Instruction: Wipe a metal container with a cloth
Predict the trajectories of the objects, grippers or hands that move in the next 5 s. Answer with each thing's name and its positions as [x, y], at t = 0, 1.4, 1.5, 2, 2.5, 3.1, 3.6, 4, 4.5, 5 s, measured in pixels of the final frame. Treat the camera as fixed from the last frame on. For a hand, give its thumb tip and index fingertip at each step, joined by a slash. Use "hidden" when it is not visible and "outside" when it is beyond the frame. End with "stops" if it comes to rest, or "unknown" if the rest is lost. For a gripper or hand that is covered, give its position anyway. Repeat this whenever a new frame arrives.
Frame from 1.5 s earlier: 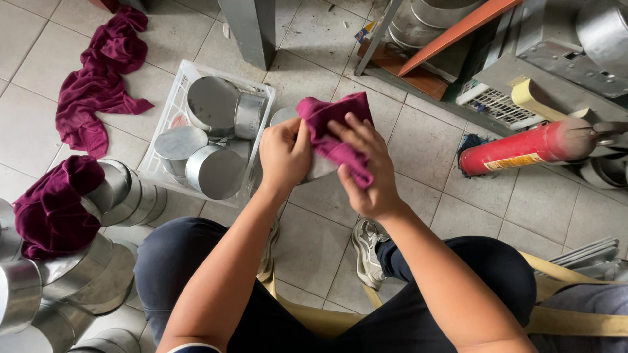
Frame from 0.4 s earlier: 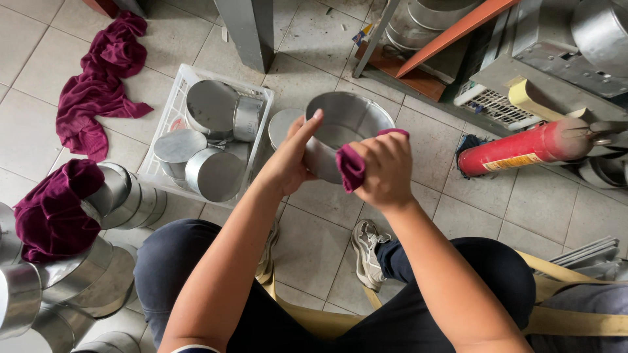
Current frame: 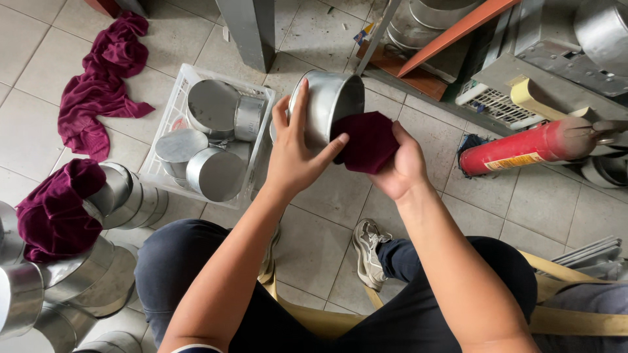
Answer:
round metal container: [327, 110] [321, 154] [326, 155] [314, 160] [315, 160] [312, 168] [320, 151] [316, 132] [344, 134] [357, 140]
magenta cloth: [366, 141] [394, 112] [366, 110] [367, 140] [375, 128] [338, 129] [329, 178] [341, 159] [376, 137] [350, 164]
left hand: [350, 137]/[306, 78] [322, 124]/[300, 112] [323, 123]/[305, 114] [318, 130]/[294, 117] [318, 130]/[296, 117] [316, 122]/[301, 116] [323, 136]/[306, 107] [326, 130]/[307, 94] [360, 156]/[338, 107] [345, 140]/[338, 104]
right hand: [390, 120]/[369, 122] [390, 121]/[386, 124] [353, 133]/[355, 125] [374, 120]/[371, 115] [388, 117]/[384, 118] [345, 160]/[324, 148] [320, 189]/[323, 196] [345, 136]/[334, 138] [395, 124]/[385, 121] [329, 162]/[324, 163]

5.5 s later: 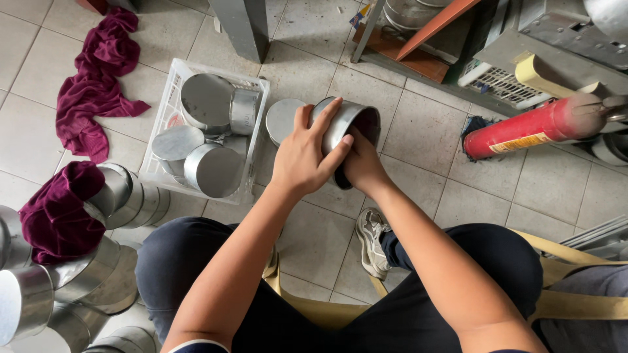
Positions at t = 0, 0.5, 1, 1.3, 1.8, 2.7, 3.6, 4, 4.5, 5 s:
round metal container: [346, 132] [341, 126] [340, 129] [338, 125] [339, 132] [332, 110] [329, 136] [324, 146] [313, 129] [324, 130]
magenta cloth: [361, 130] [350, 135] [329, 168] [349, 133] [326, 170] [363, 130] [398, 122] [378, 94] [336, 106] [371, 119]
left hand: [350, 140]/[339, 99] [340, 132]/[330, 89] [329, 127]/[323, 88] [336, 130]/[329, 87] [325, 129]/[326, 90] [342, 136]/[336, 83] [264, 78]/[304, 75] [297, 95]/[291, 126] [292, 93]/[284, 133] [291, 94]/[279, 136]
right hand: [336, 137]/[327, 123] [338, 166]/[332, 155] [325, 172]/[310, 170] [332, 163]/[324, 140] [319, 176]/[302, 175] [382, 103]/[357, 106] [380, 99]/[377, 116] [396, 84]/[379, 99] [328, 133]/[332, 95] [361, 95]/[352, 115]

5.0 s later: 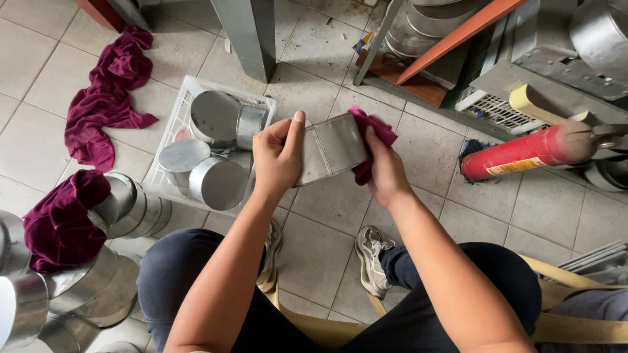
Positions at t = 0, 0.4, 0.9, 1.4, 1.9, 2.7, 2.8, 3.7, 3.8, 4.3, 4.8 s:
round metal container: [330, 148] [324, 151] [349, 144] [338, 169] [326, 154] [315, 138] [321, 147] [332, 150] [332, 148] [324, 151] [328, 139]
magenta cloth: [374, 139] [346, 133] [405, 124] [367, 136] [350, 134] [345, 134] [345, 136] [370, 126] [378, 131] [325, 149] [383, 126]
left hand: [299, 114]/[287, 153] [302, 118]/[288, 155] [284, 120]/[300, 145] [341, 140]/[325, 166] [312, 121]/[304, 159] [266, 114]/[289, 130] [277, 122]/[299, 141] [289, 124]/[300, 156] [286, 121]/[297, 155] [295, 121]/[305, 154] [282, 113]/[290, 150]
right hand: [365, 116]/[356, 135] [338, 147]/[335, 115] [397, 116]/[379, 125] [355, 138]/[356, 139] [348, 148]/[341, 116] [327, 167]/[326, 133] [323, 172]/[321, 140] [369, 135]/[353, 120] [375, 117]/[372, 122] [319, 189]/[302, 156] [407, 105]/[389, 113]

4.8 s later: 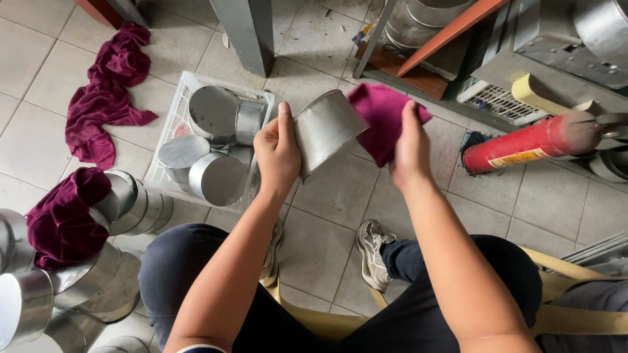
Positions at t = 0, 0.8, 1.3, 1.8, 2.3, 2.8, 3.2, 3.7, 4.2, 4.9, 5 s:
round metal container: [328, 132] [325, 132] [305, 121] [319, 120] [324, 144] [325, 130] [352, 131] [337, 156] [315, 131] [330, 142] [328, 148]
magenta cloth: [383, 120] [371, 117] [332, 140] [308, 155] [351, 130] [370, 150] [408, 108] [376, 122] [324, 128] [356, 117] [344, 121]
left hand: [281, 107]/[290, 144] [277, 104]/[287, 138] [250, 107]/[272, 121] [263, 115]/[279, 128] [282, 118]/[302, 144] [266, 108]/[283, 139] [286, 110]/[311, 112] [328, 124]/[320, 147] [285, 106]/[297, 132] [317, 115]/[311, 147] [311, 115]/[310, 144]
right hand: [408, 97]/[389, 106] [363, 122]/[352, 114] [319, 175]/[312, 147] [305, 211]/[292, 180] [333, 159]/[337, 123] [371, 116]/[353, 118] [397, 111]/[388, 113] [361, 124]/[360, 143] [328, 157]/[319, 141] [360, 129]/[357, 115] [343, 143]/[336, 122]

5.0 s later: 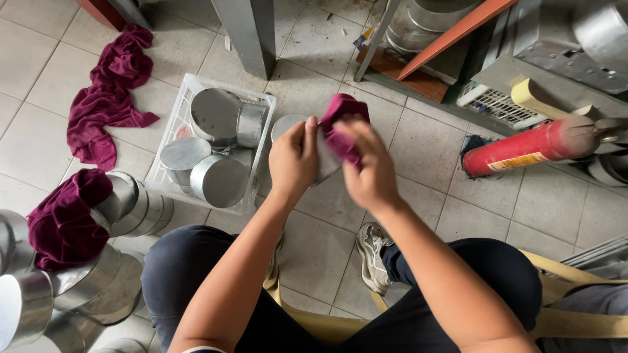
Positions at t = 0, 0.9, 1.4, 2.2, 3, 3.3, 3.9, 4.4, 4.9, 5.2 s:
round metal container: [329, 152] [318, 146] [336, 141] [327, 151] [301, 115] [314, 129] [317, 127] [309, 124] stops
magenta cloth: [344, 126] [335, 124] [382, 146] [343, 131] [307, 152] [332, 135] [326, 146] [324, 157] [335, 148] [319, 164]
left hand: [312, 119]/[311, 148] [302, 115]/[304, 140] [286, 117]/[300, 138] [292, 129]/[308, 151] [245, 102]/[272, 113] [270, 106]/[293, 122] [271, 102]/[295, 123] [257, 104]/[278, 124] [252, 106]/[277, 126] [256, 114]/[279, 131]
right hand: [343, 147]/[337, 126] [335, 154]/[329, 128] [385, 125]/[371, 124] [319, 172]/[320, 136] [311, 201]/[301, 165] [310, 180]/[322, 131] [312, 193]/[311, 151] [308, 203]/[306, 165] [321, 184]/[323, 147] [304, 210]/[301, 171]

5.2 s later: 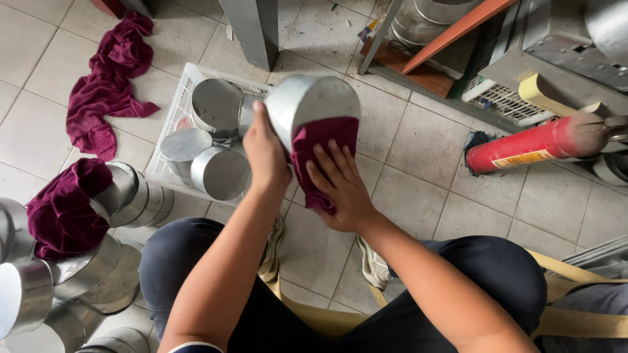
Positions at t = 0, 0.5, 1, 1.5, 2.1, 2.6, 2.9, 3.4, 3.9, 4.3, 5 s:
round metal container: [311, 118] [306, 111] [306, 115] [316, 130] [325, 146] [335, 150] [327, 130] [328, 146] [333, 138] [350, 149] [319, 142]
magenta cloth: [323, 157] [326, 156] [339, 142] [352, 133] [347, 126] [354, 121] [354, 136] [352, 129] [387, 130] [405, 110] [332, 124]
left hand: [258, 104]/[282, 122] [249, 90]/[276, 109] [249, 93]/[272, 116] [266, 106]/[287, 132] [290, 123]/[308, 144] [299, 124]/[313, 149] [285, 105]/[297, 140] [317, 118]/[305, 155] [294, 104]/[299, 130] [311, 108]/[318, 124] [309, 106]/[302, 141]
right hand: [306, 203]/[304, 163] [314, 203]/[311, 163] [329, 173]/[335, 132] [337, 161]/[351, 117] [327, 162]/[337, 115] [347, 151]/[354, 103] [331, 186]/[333, 149] [348, 138]/[341, 103] [414, 109]/[381, 107] [398, 107]/[388, 123] [322, 155]/[316, 139]

